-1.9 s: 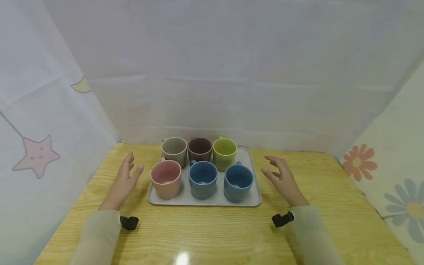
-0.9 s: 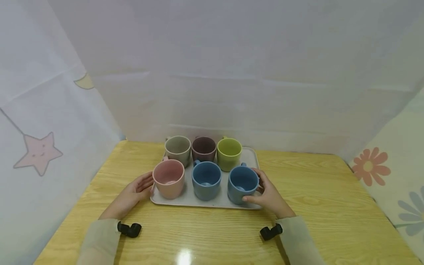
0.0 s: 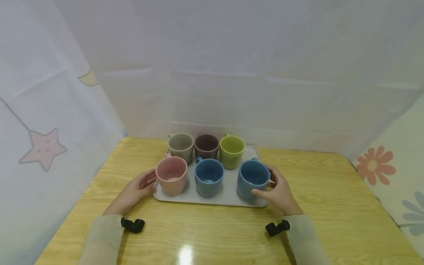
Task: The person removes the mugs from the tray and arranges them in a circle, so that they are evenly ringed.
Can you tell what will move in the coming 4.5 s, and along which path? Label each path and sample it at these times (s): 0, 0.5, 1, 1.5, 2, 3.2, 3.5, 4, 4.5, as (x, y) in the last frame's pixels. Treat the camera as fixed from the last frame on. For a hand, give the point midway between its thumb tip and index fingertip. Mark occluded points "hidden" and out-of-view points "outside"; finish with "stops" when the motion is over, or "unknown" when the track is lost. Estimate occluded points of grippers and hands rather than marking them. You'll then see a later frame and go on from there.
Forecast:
blue mug: (253, 180) (274, 168) (294, 156) (302, 152) stops
right hand: (251, 177) (272, 166) (292, 154) (302, 149) (303, 149) (308, 143) (285, 143) (246, 148) (232, 149)

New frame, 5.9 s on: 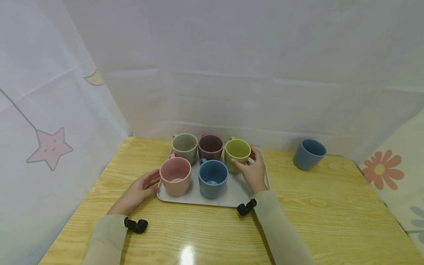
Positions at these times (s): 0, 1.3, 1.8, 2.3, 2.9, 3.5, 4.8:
lime green mug: (237, 155) (241, 160) (257, 158) (275, 156) (282, 163) (286, 159) (290, 158)
right hand: (234, 152) (238, 155) (255, 153) (276, 151) (283, 157) (287, 157) (276, 146)

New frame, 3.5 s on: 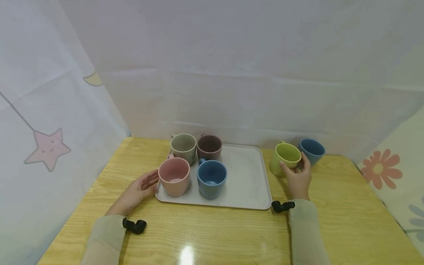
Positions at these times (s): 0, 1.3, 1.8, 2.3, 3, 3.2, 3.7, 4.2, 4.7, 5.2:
blue mug: (211, 179) (211, 179) (211, 179) (211, 179) (211, 179) (211, 179) (217, 180) (232, 171) (260, 158) (290, 153)
right hand: (286, 156) (275, 146) (233, 159) (215, 173) (209, 174) (209, 174) (214, 174) (230, 163) (260, 151) (291, 146)

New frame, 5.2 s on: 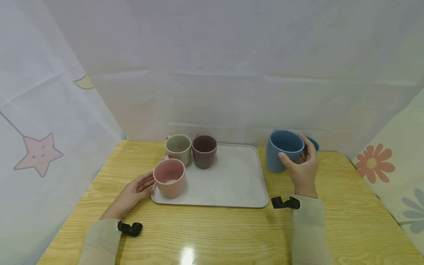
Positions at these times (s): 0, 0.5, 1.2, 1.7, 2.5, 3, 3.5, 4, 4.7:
blue mug: (284, 150) (313, 152) (328, 165) (325, 170) stops
right hand: (284, 144) (315, 145) (330, 157) (327, 162) (327, 166) (324, 166) (325, 166) (329, 153) (243, 154)

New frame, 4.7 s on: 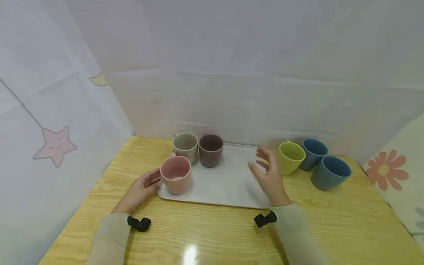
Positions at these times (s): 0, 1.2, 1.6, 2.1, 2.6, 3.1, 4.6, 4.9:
dark brown mug: (211, 150) (212, 150) (212, 151) (217, 157) (228, 163) (247, 165) (289, 179) (291, 180)
right hand: (248, 155) (208, 144) (208, 146) (212, 152) (223, 159) (244, 161) (290, 175) (291, 176)

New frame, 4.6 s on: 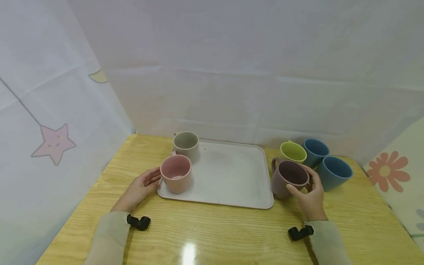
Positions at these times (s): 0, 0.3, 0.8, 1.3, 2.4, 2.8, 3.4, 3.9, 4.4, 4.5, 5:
pink mug: (176, 174) (176, 174) (176, 174) (176, 174) (176, 174) (176, 174) (176, 174) (177, 175) (190, 179) (194, 179) (221, 176)
right hand: (290, 175) (292, 176) (289, 177) (292, 174) (210, 171) (185, 172) (172, 169) (174, 170) (185, 175) (189, 175) (217, 172)

